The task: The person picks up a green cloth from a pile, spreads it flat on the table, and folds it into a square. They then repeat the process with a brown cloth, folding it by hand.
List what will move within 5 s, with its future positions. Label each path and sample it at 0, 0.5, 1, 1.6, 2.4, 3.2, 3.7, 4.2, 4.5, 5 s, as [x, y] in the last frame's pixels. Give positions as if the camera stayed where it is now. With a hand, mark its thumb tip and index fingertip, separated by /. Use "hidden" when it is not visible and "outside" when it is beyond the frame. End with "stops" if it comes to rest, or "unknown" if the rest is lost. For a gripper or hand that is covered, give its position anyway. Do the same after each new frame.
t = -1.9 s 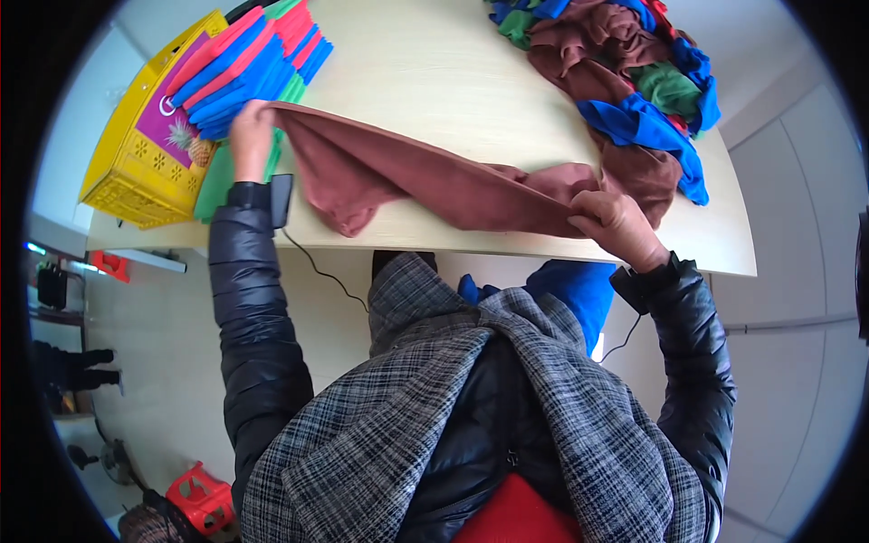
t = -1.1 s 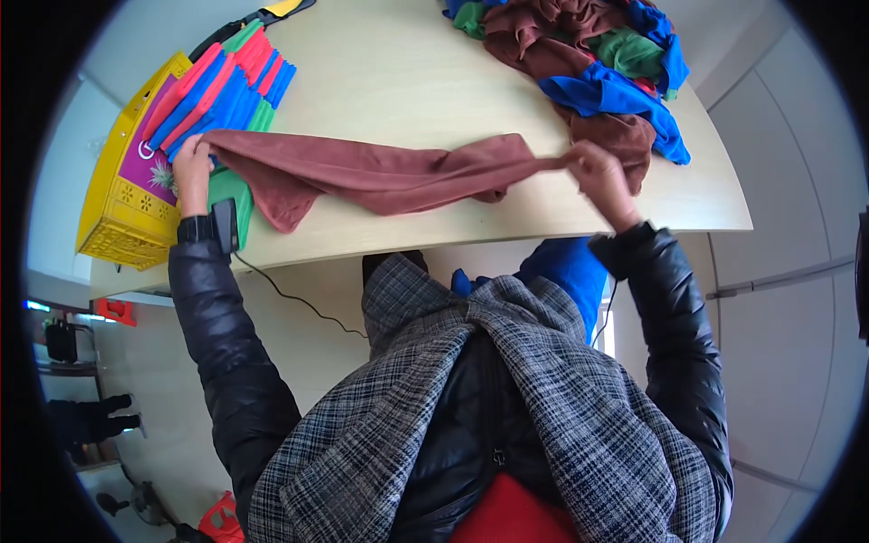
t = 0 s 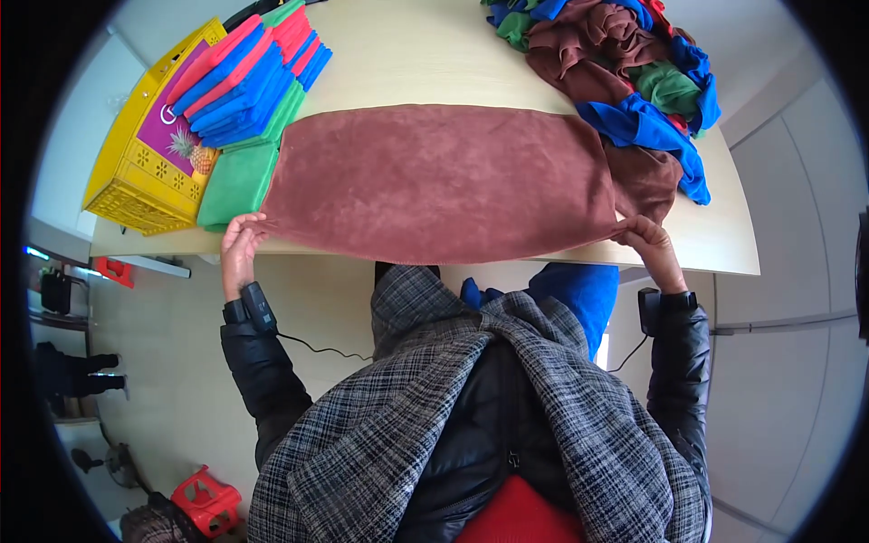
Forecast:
brown cloth: [437, 182] [440, 198] [444, 225] [448, 218] [434, 162] [466, 152] [463, 140] [460, 149] [441, 144] [443, 129]
left hand: [247, 225]/[251, 214] [383, 161]/[397, 153] [442, 176]/[457, 135] [455, 179]/[468, 144] [448, 270]/[432, 254] [305, 150]/[275, 150] [324, 181]/[287, 174] [282, 154]/[260, 148] [266, 134]/[257, 123] [263, 70]/[265, 60]
right hand: [625, 232]/[618, 226] [497, 176]/[485, 165] [458, 182]/[438, 155] [468, 180]/[453, 169] [527, 84]/[521, 80] [668, 22]/[652, 13] [682, 41]/[668, 29] [688, 43]/[676, 34] [686, 45]/[674, 38] [672, 46]/[658, 40]

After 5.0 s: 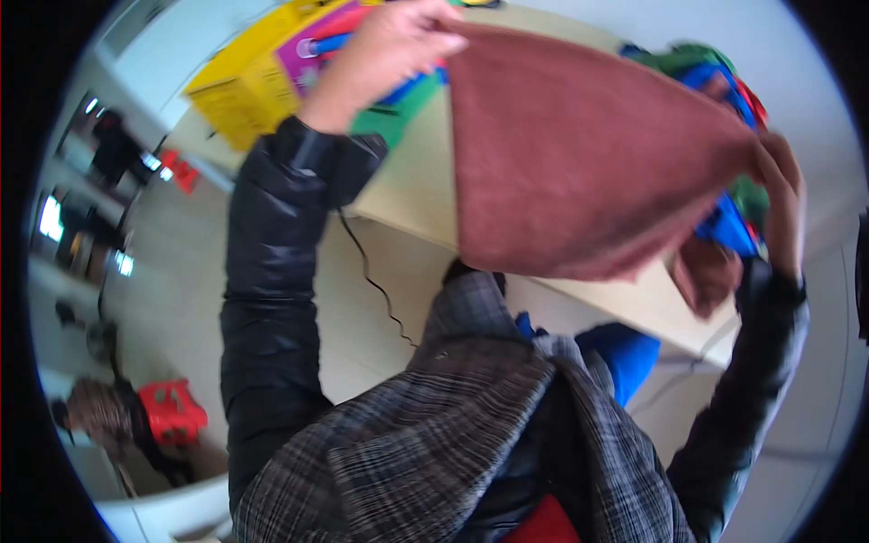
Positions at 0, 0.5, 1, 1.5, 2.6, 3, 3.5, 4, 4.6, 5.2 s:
brown cloth: [577, 152] [654, 104] [575, 194] [556, 199] [559, 202] [548, 213] stops
left hand: [461, 42]/[463, 35] [516, 11]/[517, 12] [509, 230]/[514, 220] [514, 276]/[516, 268] [472, 221]/[479, 213] [427, 235]/[434, 230] [487, 215]/[500, 190] [529, 215]/[540, 180] [538, 179]/[541, 149] [504, 140]/[491, 117]
right hand: [760, 148]/[752, 141] [763, 148]/[757, 136] [566, 282]/[570, 271] [581, 269]/[580, 257] [626, 293]/[625, 289] [606, 301]/[607, 294] [580, 280]/[586, 248] [557, 243]/[568, 208] [587, 190]/[604, 164] [602, 177]/[621, 163]

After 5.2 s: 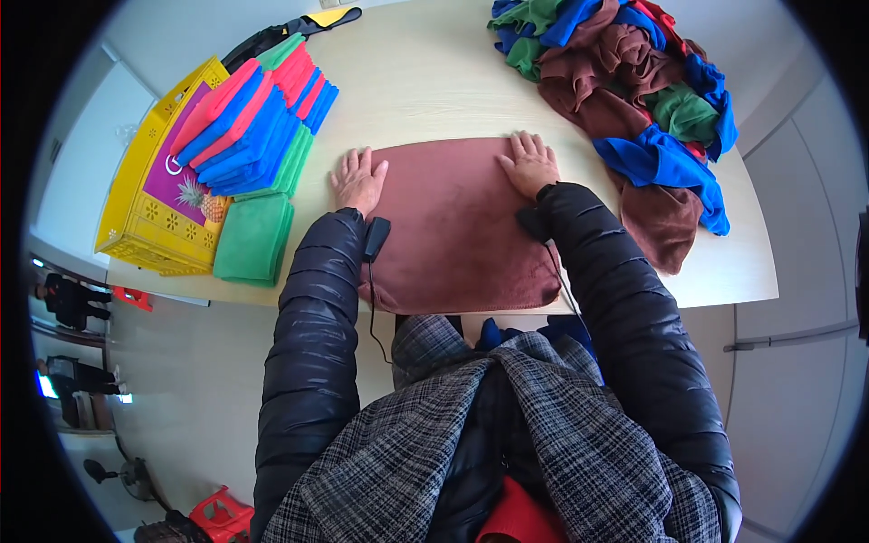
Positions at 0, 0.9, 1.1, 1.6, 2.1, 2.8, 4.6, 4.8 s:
left hand: [385, 165]/[366, 147] [414, 237]/[399, 206] [392, 241]/[375, 212] [434, 264]/[417, 230] [399, 274]/[383, 244] [399, 293]/[383, 261] [364, 198]/[359, 206] [361, 208]/[355, 217]
right hand: [498, 157]/[514, 132] [480, 223]/[488, 190] [506, 221]/[516, 189] [464, 262]/[474, 219] [507, 273]/[513, 237] [510, 287]/[520, 243] [524, 184]/[526, 181] [533, 193]/[535, 203]

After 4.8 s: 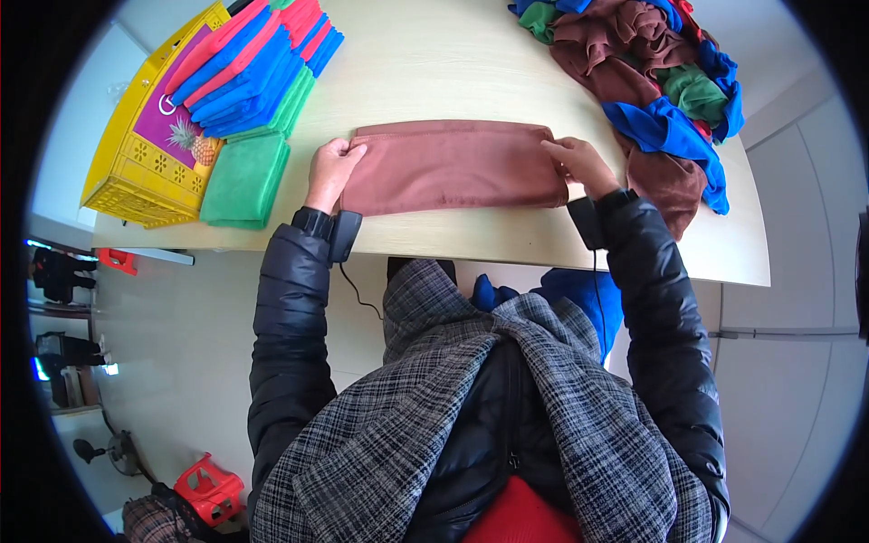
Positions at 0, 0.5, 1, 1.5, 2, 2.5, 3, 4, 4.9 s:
left hand: [363, 147]/[355, 155] [363, 158]/[352, 164] [362, 162]/[347, 167] [363, 162]/[348, 169] [356, 177]/[340, 158] [352, 198]/[335, 173] [354, 191]/[335, 165] [365, 144]/[363, 134] [368, 141]/[364, 140]
right hand: [544, 144]/[544, 156] [543, 155]/[544, 160] [552, 167]/[555, 168] [553, 179]/[556, 178] [556, 194]/[562, 175] [559, 220]/[563, 197] [553, 199]/[547, 201] [555, 143]/[551, 140] [552, 157]/[550, 147]

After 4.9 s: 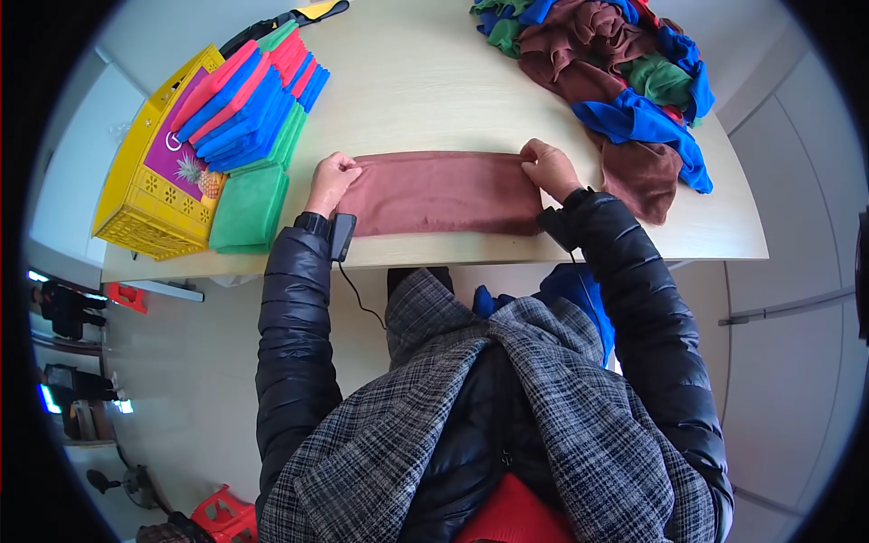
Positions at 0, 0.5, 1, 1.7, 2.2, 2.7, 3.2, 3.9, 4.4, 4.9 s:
brown cloth: [439, 191] [442, 191] [441, 192] [442, 72] [423, 128] [334, 106] [480, 155] stops
left hand: [359, 170]/[355, 169] [363, 166]/[359, 167] [356, 158]/[351, 158] [262, 43]/[262, 43] [257, 56]/[257, 58] outside [495, 70]/[498, 65] [411, 211]/[407, 186] [428, 187]/[420, 160] [420, 199]/[406, 163]
right hand: [527, 163]/[524, 155] [528, 161]/[525, 154] [536, 159]/[529, 153] [629, 21]/[614, 12] [589, 56]/[576, 52] [467, 138]/[455, 128] [555, 232]/[551, 233] [462, 244]/[452, 207] [520, 207]/[511, 177] [547, 204]/[536, 169]

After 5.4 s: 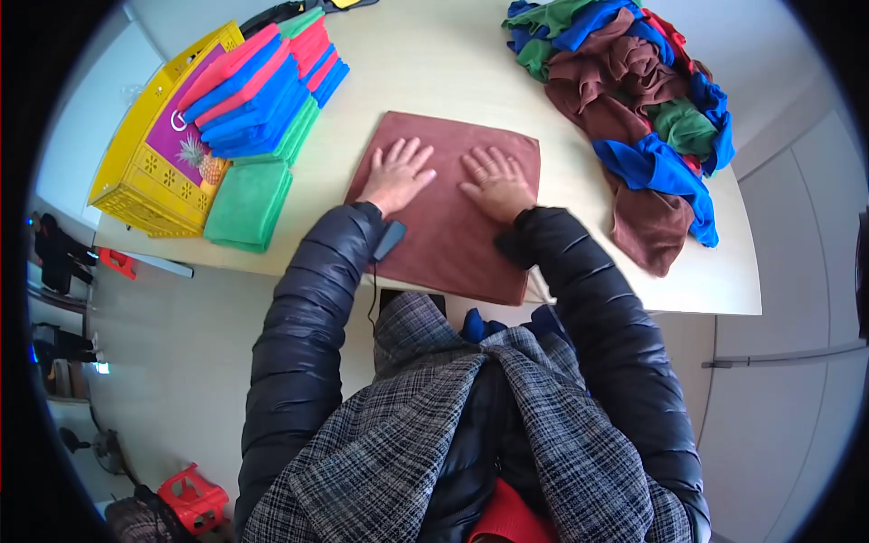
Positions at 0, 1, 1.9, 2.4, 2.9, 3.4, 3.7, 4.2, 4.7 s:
brown cloth: [448, 204] [448, 204] [431, 201] [442, 188] [448, 198] stops
left hand: [429, 173]/[424, 145] [408, 137]/[398, 117] [392, 241]/[391, 214] [371, 165]/[371, 139] [393, 162]/[384, 139] [398, 266]/[383, 234] [377, 254]/[360, 225] [413, 245]/[403, 212] [422, 214]/[416, 180]

